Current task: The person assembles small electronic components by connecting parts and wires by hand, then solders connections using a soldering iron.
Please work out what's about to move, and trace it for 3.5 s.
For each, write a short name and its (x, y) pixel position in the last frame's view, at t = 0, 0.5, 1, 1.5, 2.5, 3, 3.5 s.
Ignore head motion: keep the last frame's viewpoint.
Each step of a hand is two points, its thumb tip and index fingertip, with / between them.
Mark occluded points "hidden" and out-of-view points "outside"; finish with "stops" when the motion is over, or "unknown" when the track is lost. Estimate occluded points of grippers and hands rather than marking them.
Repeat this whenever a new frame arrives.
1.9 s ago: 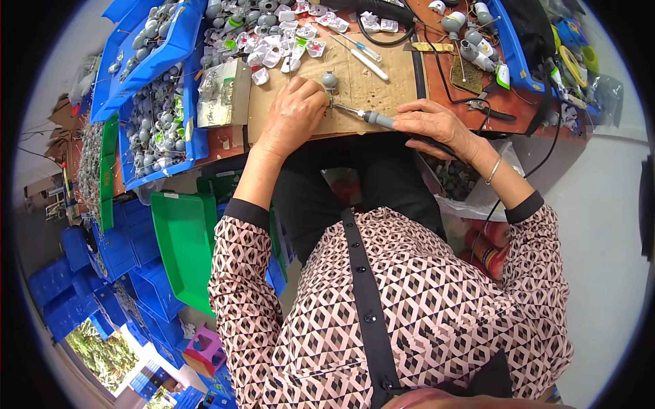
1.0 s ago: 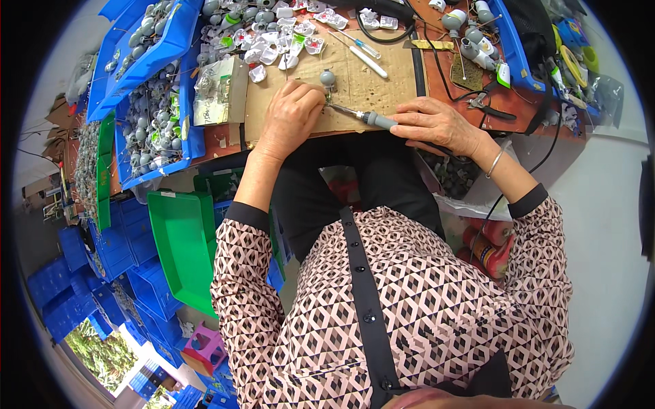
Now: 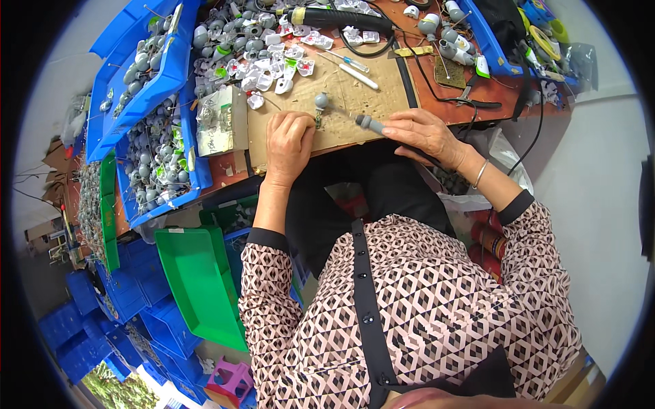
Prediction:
grey-handled soldering iron: (369, 124) (300, 77) (310, 70) (307, 67) (389, 124) (370, 133) (369, 130)
left hand: (317, 128)/(317, 126) (321, 127)/(320, 125) (329, 125)/(319, 116) (326, 117)/(320, 115) (310, 111)/(309, 107) (317, 125)/(325, 112) (315, 126)/(324, 111)
right hand: (401, 148)/(388, 132) (335, 108)/(323, 105) (341, 104)/(326, 100) (341, 102)/(322, 98) (418, 148)/(409, 137) (406, 151)/(391, 145) (409, 145)/(390, 142)

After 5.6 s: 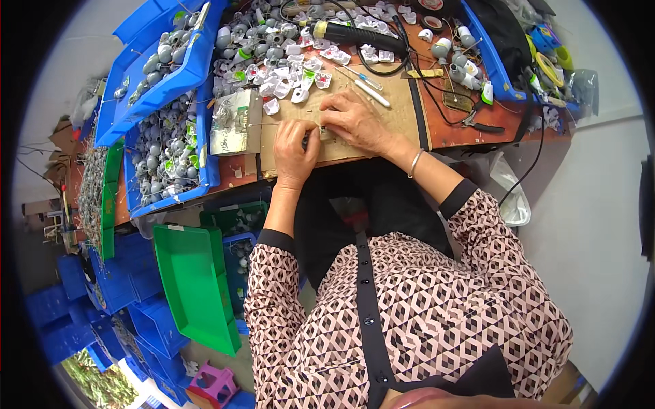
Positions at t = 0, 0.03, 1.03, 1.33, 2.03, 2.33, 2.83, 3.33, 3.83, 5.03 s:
yellow utility knife: (425, 74) (425, 74) (425, 74) (425, 74) (425, 74) (425, 74) (411, 77) (398, 80) (385, 84) (384, 93)
left hand: (322, 130)/(320, 130) (322, 130)/(319, 130) (322, 131)/(319, 129) (330, 131)/(321, 119) (324, 123)/(321, 119) (325, 122)/(324, 120) (325, 126)/(322, 120) (321, 105)/(319, 101) (314, 106)/(311, 103) (317, 115)/(318, 112)
right hand: (333, 127)/(330, 121) (333, 127)/(330, 121) (333, 123)/(331, 118) (332, 121)/(331, 116) (332, 121)/(332, 115) (335, 129)/(335, 121) (419, 79)/(419, 80) (409, 65)/(411, 66) (388, 86)/(394, 82) (387, 98)/(394, 91)

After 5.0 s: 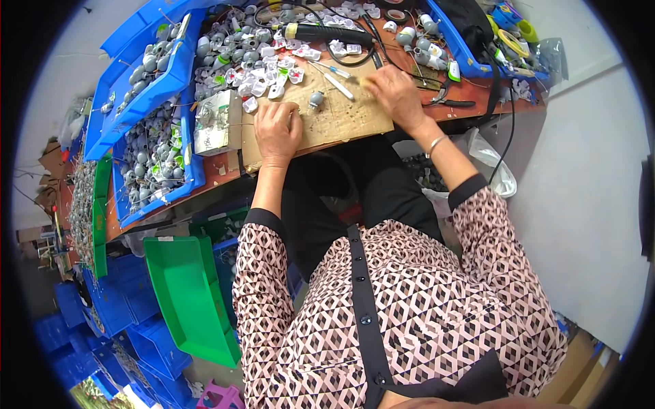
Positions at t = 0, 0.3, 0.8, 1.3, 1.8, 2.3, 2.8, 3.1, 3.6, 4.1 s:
yellow utility knife: (365, 84) (324, 119) (335, 127) stops
left hand: (301, 113)/(301, 109) (306, 118)/(306, 118) (309, 122)/(308, 119) (312, 136)/(314, 123) (315, 143)/(316, 129) (310, 138)/(314, 127) (314, 133)/(316, 123) (305, 130)/(300, 116) (295, 136)/(284, 117) (296, 135)/(283, 117)
right hand: (369, 90)/(375, 82) (333, 124)/(341, 116) (323, 116)/(319, 108) (319, 117)/(323, 110) (318, 111)/(318, 103) (349, 133)/(345, 123) (352, 122)/(354, 118) (344, 48)/(349, 46) outside outside

